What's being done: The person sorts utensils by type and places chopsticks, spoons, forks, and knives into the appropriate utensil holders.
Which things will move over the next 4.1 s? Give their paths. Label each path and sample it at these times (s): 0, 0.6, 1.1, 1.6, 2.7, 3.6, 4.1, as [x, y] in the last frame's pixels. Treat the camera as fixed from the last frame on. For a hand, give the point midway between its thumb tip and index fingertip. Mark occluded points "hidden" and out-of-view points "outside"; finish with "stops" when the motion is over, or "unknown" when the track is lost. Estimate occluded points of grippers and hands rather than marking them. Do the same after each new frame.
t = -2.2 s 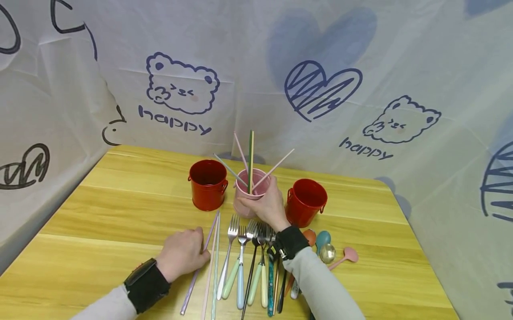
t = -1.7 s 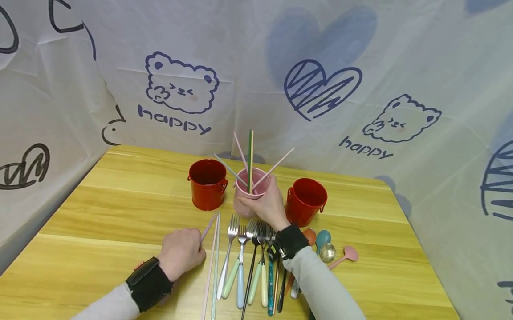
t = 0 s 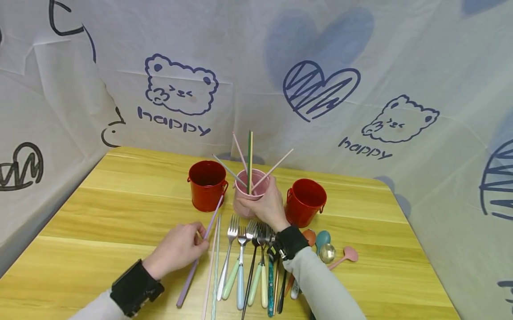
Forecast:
purple straw: [203, 245] [209, 235] [221, 205] [228, 166] [254, 163] stops
left hand: [208, 237] [214, 228] [223, 204] [229, 167] [240, 176] [218, 213] [213, 245]

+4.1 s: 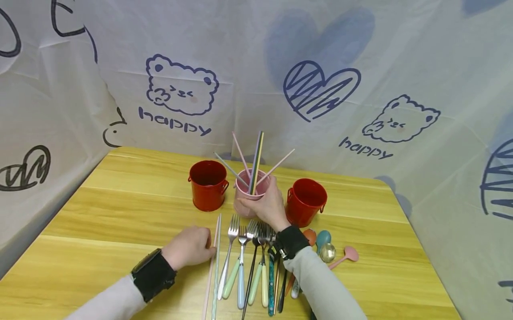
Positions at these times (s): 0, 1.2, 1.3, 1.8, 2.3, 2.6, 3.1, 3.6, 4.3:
pale pink straw: [211, 268] [192, 258] [192, 258] [193, 254] [208, 247] [213, 241] [223, 223] [234, 182] [250, 149]
left hand: [213, 245] [202, 242] [202, 242] [205, 237] [215, 229] [218, 224] [227, 210] [236, 179] [250, 150]

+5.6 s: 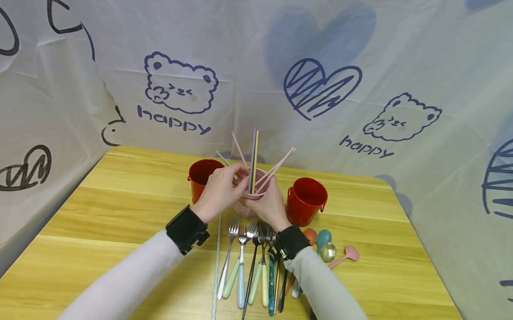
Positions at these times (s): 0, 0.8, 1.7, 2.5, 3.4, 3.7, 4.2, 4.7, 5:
pale green straw: [217, 268] [217, 268] [217, 268] [215, 271] [203, 264] [208, 258] [210, 251] [211, 238] [214, 223]
left hand: [248, 176] [225, 207] [225, 229] [219, 235] [217, 240] [218, 234] [218, 231] [219, 227] [221, 216]

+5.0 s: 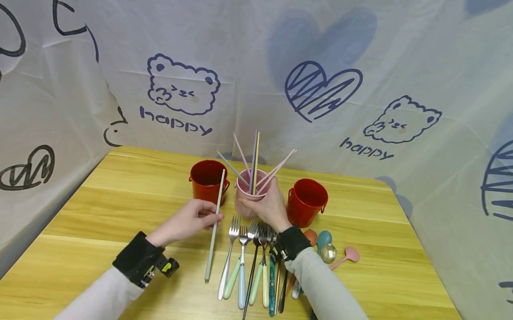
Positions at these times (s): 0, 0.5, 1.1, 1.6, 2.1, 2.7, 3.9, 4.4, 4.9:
pale green straw: [216, 223] [224, 173] [234, 142] [248, 156] [263, 163] stops
left hand: [222, 216] [230, 172] [241, 147] [251, 159] [246, 170] [237, 189] [223, 233] [226, 245] [230, 240]
right hand: [250, 185] [250, 186] [251, 186] [250, 186] [251, 186] [250, 186] [259, 198] [280, 200] [317, 190]

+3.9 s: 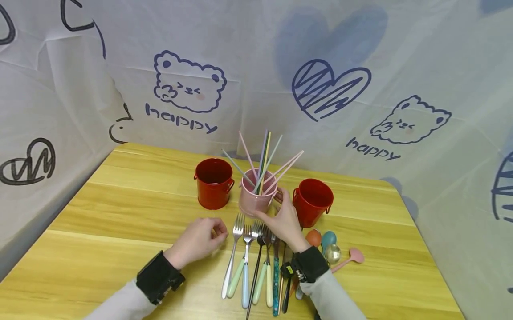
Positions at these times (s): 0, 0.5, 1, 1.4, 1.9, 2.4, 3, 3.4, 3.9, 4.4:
all-silver fork: [232, 255] [232, 255] [232, 255] [232, 256] [229, 256] [225, 257] [233, 250] [246, 235] [260, 213] [290, 177]
left hand: [227, 232] [231, 244] [234, 239] [233, 241] [234, 242] [231, 241] [237, 235] [249, 225] [263, 210] [289, 176]
right hand: [264, 197] [285, 200] [322, 191] [317, 191] [311, 192] stops

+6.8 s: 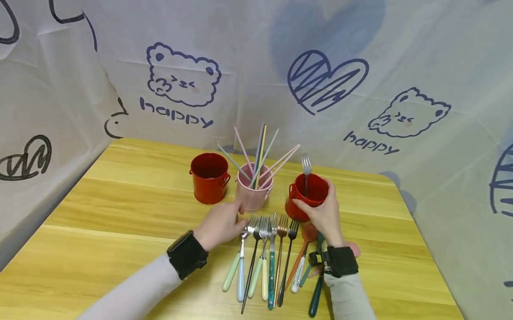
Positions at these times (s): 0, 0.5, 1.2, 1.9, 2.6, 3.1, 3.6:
fork with light blue handle: [241, 258] [241, 258] [241, 258] [241, 255] [244, 243] [256, 217] [278, 194]
left hand: [244, 215] [239, 238] [243, 240] [241, 237] [245, 227] [257, 209] [277, 186]

